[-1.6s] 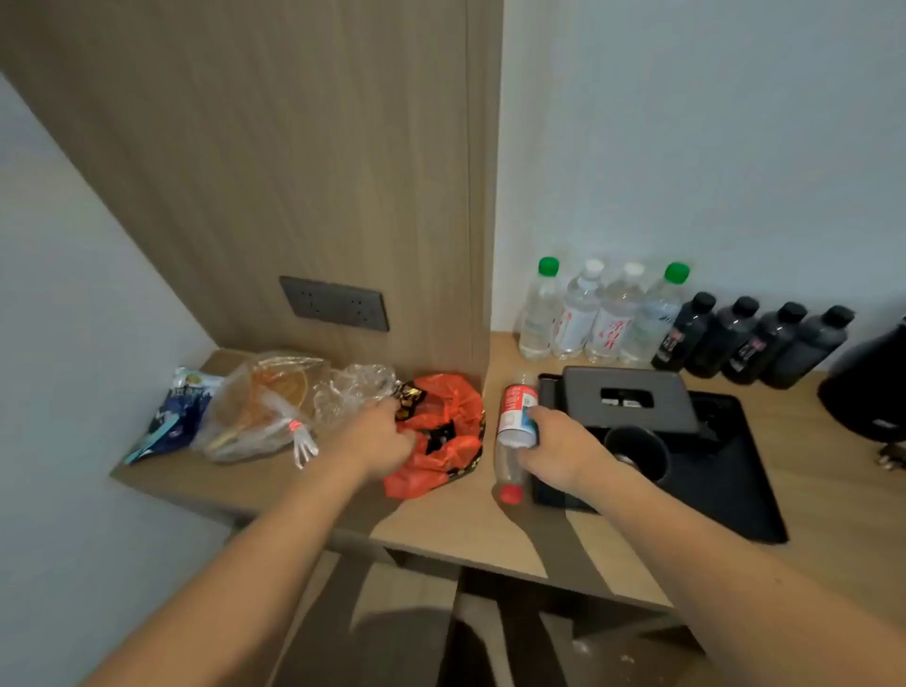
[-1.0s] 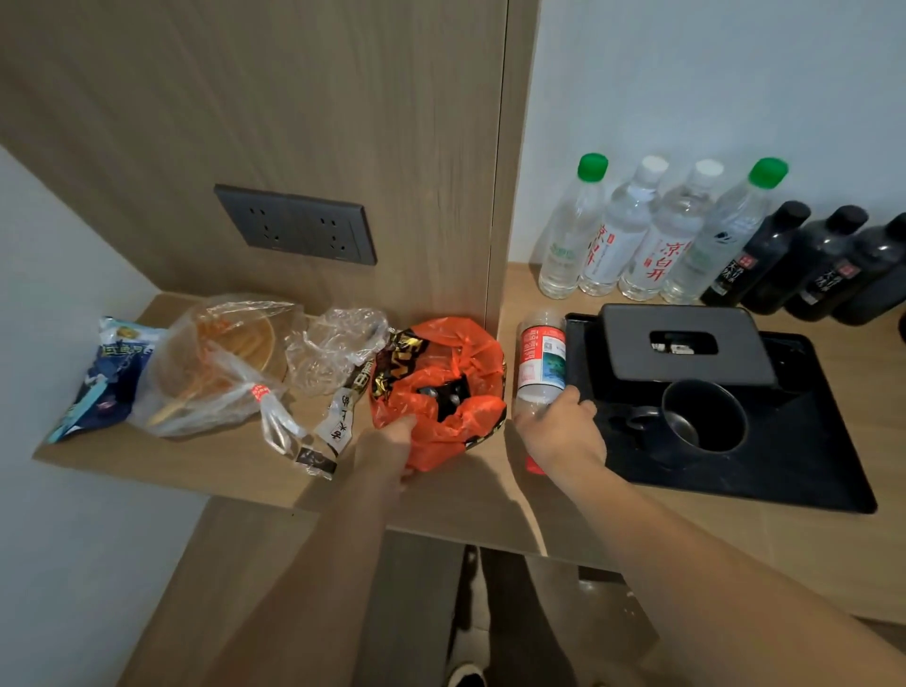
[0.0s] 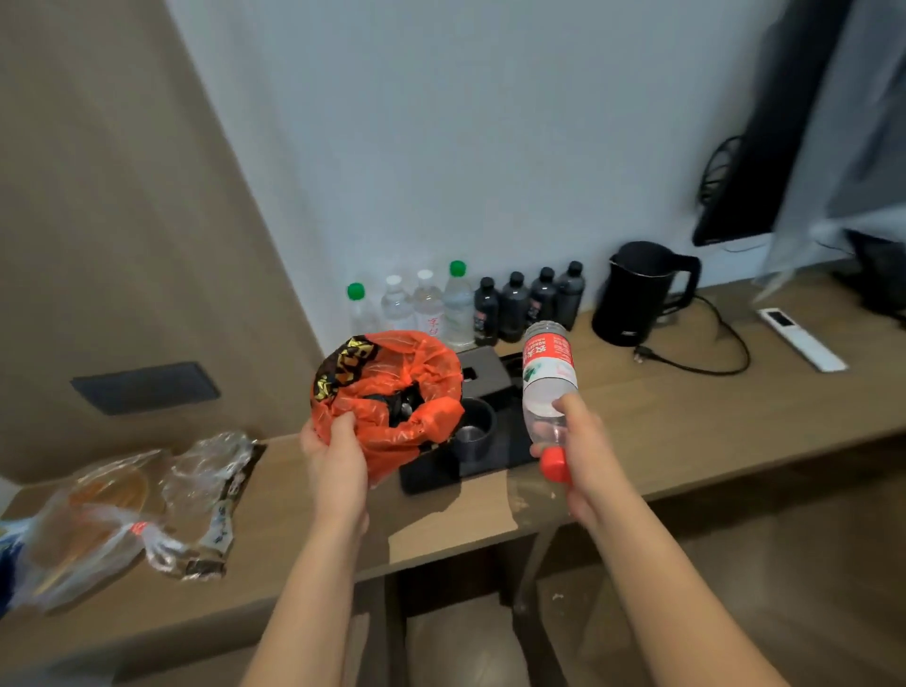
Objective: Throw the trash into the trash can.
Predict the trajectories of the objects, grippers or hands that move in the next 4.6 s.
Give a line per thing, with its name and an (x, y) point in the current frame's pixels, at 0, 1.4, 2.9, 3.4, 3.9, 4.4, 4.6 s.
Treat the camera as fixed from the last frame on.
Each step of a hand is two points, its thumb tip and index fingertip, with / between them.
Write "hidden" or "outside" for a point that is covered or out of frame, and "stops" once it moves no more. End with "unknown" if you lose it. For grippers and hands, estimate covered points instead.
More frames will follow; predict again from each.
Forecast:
orange plastic bag: (389, 399) outside outside outside outside outside outside
clear bottle with red cap: (548, 394) outside outside outside outside outside outside
left hand: (350, 409)/(332, 402) outside outside outside outside outside outside
right hand: (550, 407)/(542, 407) outside outside outside outside outside outside

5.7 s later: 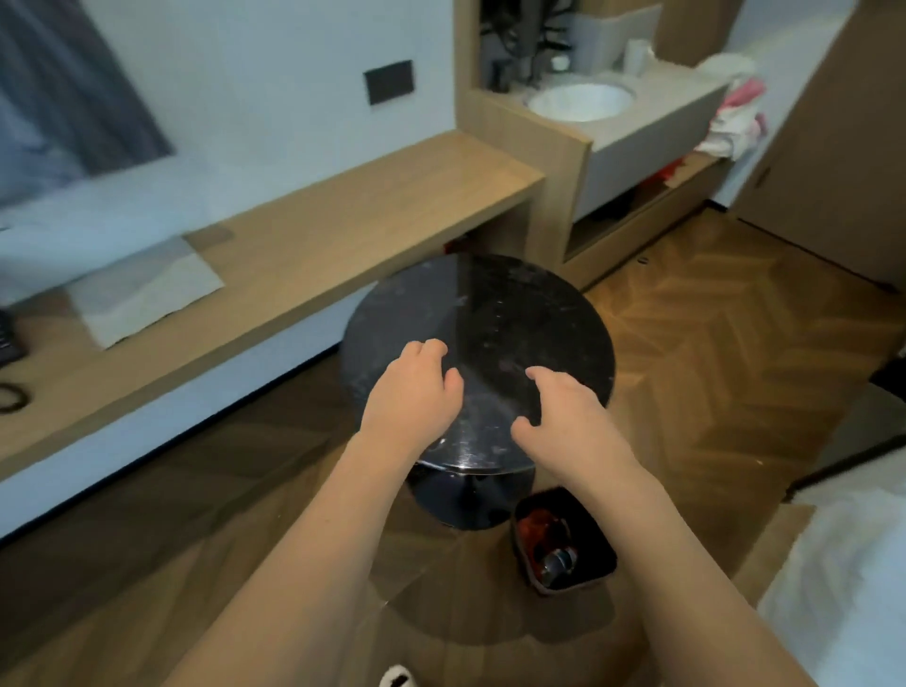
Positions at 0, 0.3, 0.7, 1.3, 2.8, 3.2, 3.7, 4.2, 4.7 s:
left hand: (452, 362)/(442, 340) (189, 374)/(183, 352) outside outside unknown
right hand: (515, 413)/(527, 361) (281, 406)/(293, 347) outside outside unknown

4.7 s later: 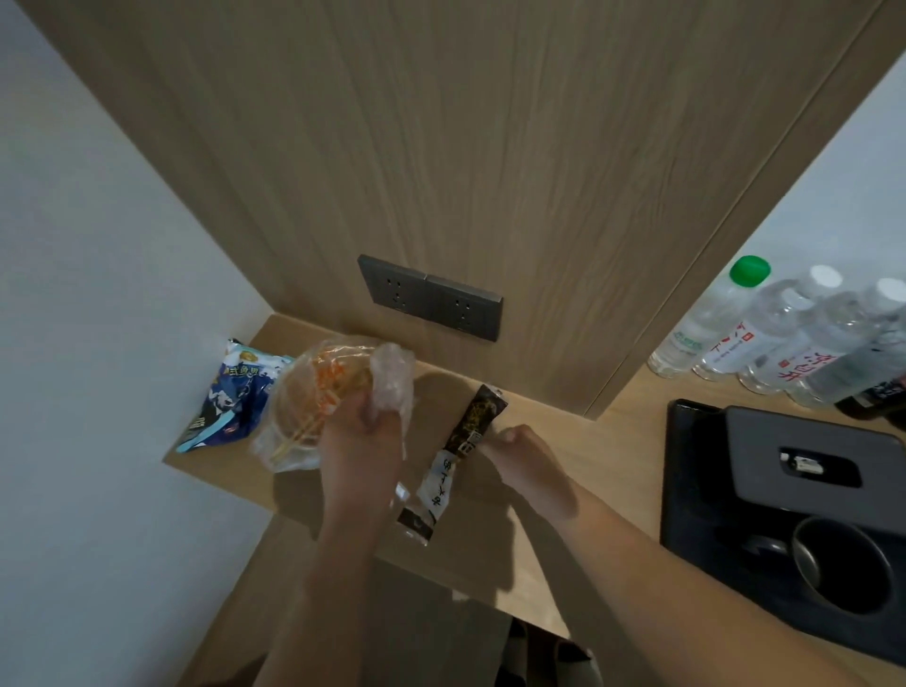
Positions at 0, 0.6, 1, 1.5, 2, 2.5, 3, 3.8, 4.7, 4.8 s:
crumpled clear plastic wrap: (392, 382) (388, 423) (716, 402) hidden hidden hidden hidden hidden hidden hidden
long black and white wrapper: (450, 462) (507, 489) (810, 542) outside hidden hidden hidden hidden hidden hidden
left hand: (387, 413)/(397, 419) (385, 447)/(390, 460) (696, 424)/(720, 418) unknown
right hand: (482, 441)/(495, 447) (524, 454)/(535, 465) (858, 508)/(855, 515) unknown

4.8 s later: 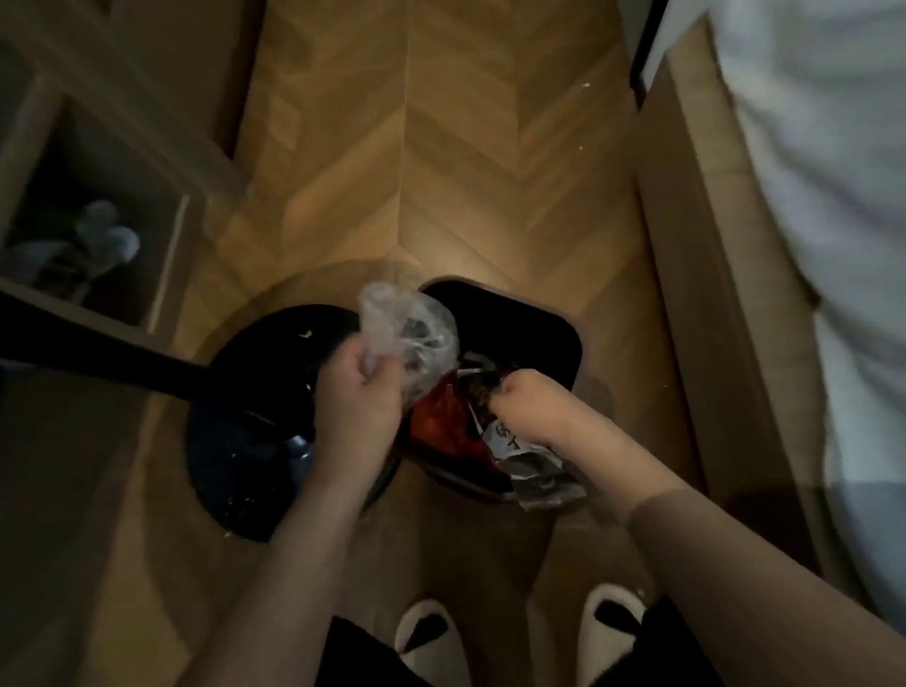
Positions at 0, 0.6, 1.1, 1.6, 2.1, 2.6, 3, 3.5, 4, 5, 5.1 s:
crumpled clear plastic wrap: (411, 337) (419, 316) (489, 396) (489, 396) (489, 396) (489, 396) (489, 396) hidden hidden hidden hidden
long black and white wrapper: (510, 439) (470, 408) (470, 408) hidden hidden hidden hidden hidden hidden hidden hidden
left hand: (394, 343)/(405, 340) (404, 329)/(410, 326) (456, 372)/(455, 341) (465, 336)/(465, 309) unknown
right hand: (499, 400)/(499, 416) (494, 372)/(505, 360) (500, 376)/(508, 355) (521, 355)/(515, 306) unknown

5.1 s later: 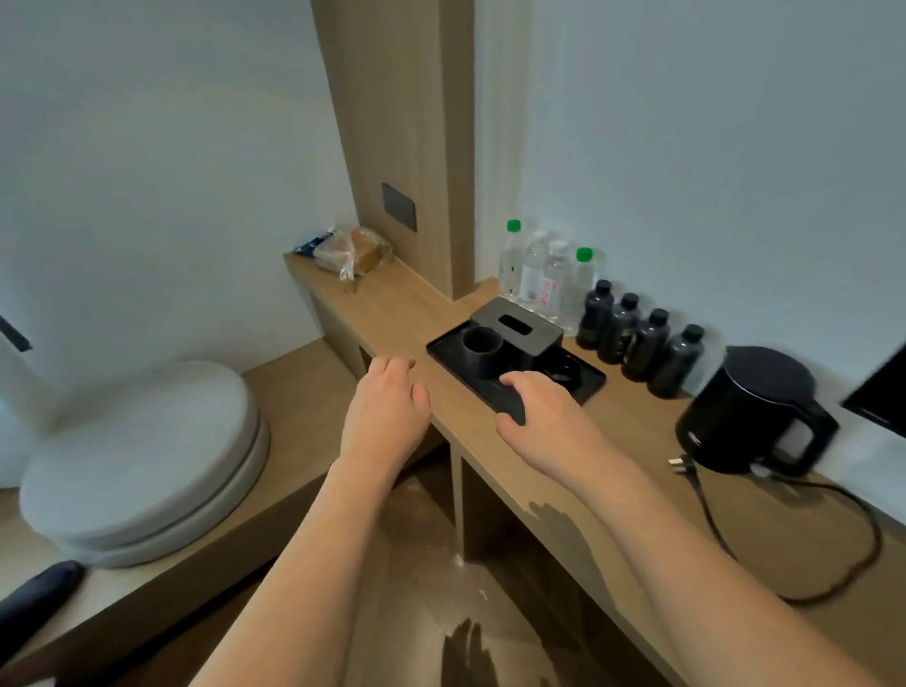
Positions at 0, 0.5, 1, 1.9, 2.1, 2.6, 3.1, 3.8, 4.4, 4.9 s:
takeout bowl in clear bag: (353, 252) (353, 252) (353, 252) (348, 247) (363, 267) (365, 279) (367, 285) (370, 276) (381, 259) (434, 306)
blue snack packet: (311, 245) (311, 245) (311, 245) (311, 245) (311, 245) (327, 247) (327, 250) (327, 249) (325, 216) (393, 237)
left hand: (417, 373)/(411, 351) (368, 282)/(365, 275) (317, 247)/(319, 243) (291, 223)/(295, 218) (304, 229)/(303, 222) (326, 262)/(323, 249) (325, 264)/(320, 254) (321, 265)/(320, 252) (314, 228)/(320, 234) (376, 249)/(384, 257)
right hand: (499, 413)/(500, 368) (419, 292)/(425, 273) (357, 250)/(365, 237) (334, 221)/(343, 226) (341, 230)/(366, 249) (361, 251)/(368, 246) (367, 246)/(399, 253) (369, 246)/(375, 246) (373, 229)/(388, 232) (423, 277)/(435, 283)

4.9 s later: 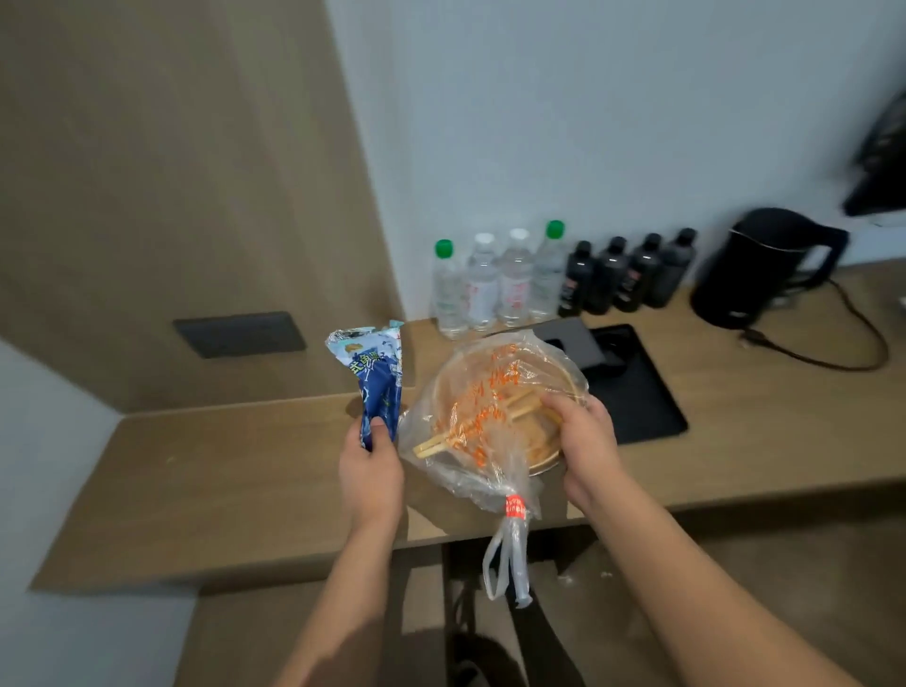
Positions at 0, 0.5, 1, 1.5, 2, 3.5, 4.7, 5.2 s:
takeout bowl in clear bag: (494, 411) outside outside outside hidden hidden outside outside
blue snack packet: (372, 380) (849, 386) outside outside outside hidden outside outside
left hand: (372, 419)/(384, 419) (830, 428)/(828, 425) outside outside outside unknown
right hand: (541, 393)/(550, 385) outside outside outside unknown

